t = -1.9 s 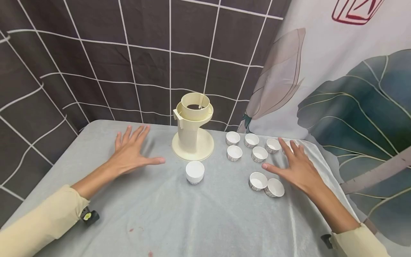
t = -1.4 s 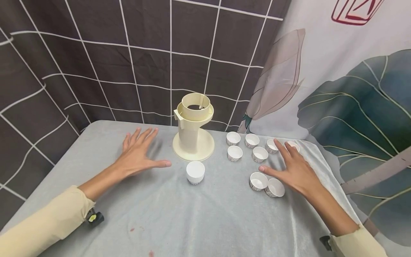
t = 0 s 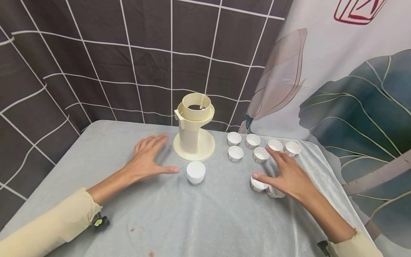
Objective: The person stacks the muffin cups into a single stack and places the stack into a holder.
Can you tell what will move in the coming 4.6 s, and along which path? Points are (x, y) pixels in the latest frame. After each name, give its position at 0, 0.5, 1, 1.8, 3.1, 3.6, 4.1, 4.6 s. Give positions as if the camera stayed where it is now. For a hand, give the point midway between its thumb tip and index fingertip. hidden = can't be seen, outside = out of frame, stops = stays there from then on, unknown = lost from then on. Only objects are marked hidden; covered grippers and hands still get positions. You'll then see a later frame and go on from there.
white paper muffin cup: (259, 183) (259, 183) (259, 183) (259, 183) (257, 181) (253, 174) (248, 172) (243, 170)
left hand: (174, 152) (181, 155) (187, 160) (196, 170) (198, 173) stops
right hand: (264, 160) (261, 167) (259, 173) (257, 182) (256, 181) (252, 175) (247, 172) (242, 170)

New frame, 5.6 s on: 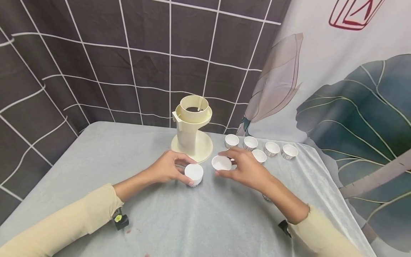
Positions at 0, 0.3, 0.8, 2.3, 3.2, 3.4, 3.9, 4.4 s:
white paper muffin cup: (222, 164) (217, 163) (209, 161) (195, 170) (194, 172) stops
right hand: (221, 165) (215, 164) (207, 162) (193, 170) (194, 173) (195, 173) stops

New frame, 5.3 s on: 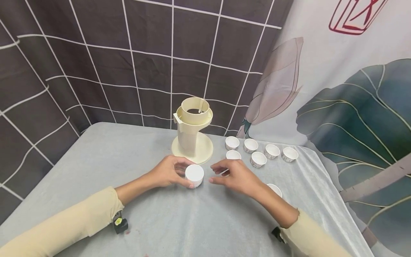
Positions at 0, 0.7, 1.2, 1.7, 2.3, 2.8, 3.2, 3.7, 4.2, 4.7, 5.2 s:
white paper muffin cup: (274, 191) (274, 191) (274, 191) (274, 191) (274, 191) (274, 191) (274, 191) (274, 191) (271, 194) (265, 189) (257, 184)
right hand: (213, 176) (223, 177) (232, 178) (240, 178) (250, 182) (259, 187) (263, 190) (266, 192) (269, 194) (264, 191) (257, 184)

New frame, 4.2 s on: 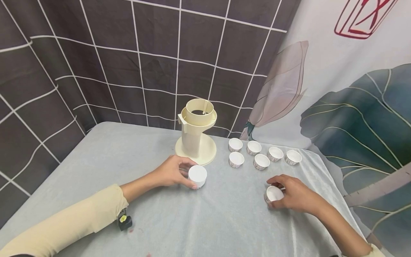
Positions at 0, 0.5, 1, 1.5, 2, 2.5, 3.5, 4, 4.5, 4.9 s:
white paper muffin cup: (274, 195) (268, 191) (261, 185) (254, 180) (247, 178) (241, 175) (232, 172) (228, 170) (226, 168) (223, 166)
right hand: (272, 197) (267, 193) (260, 186) (254, 181) (246, 178) (240, 174) (232, 172) (227, 171) (224, 168) (221, 165)

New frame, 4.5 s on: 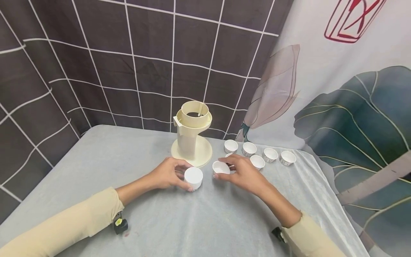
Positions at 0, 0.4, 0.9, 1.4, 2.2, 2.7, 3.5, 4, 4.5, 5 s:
white paper muffin cup: (221, 169) (218, 167) (216, 163) (211, 163) (198, 169) (195, 174) stops
right hand: (220, 169) (217, 166) (215, 162) (209, 162) (197, 168) (193, 173) (194, 176) stops

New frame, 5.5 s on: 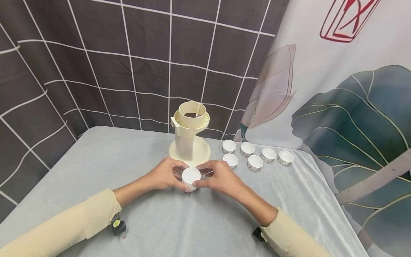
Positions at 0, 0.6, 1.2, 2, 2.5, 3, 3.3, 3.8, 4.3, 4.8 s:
right hand: (196, 178) (202, 177) (209, 174) (217, 168) (223, 164) (230, 159) stops

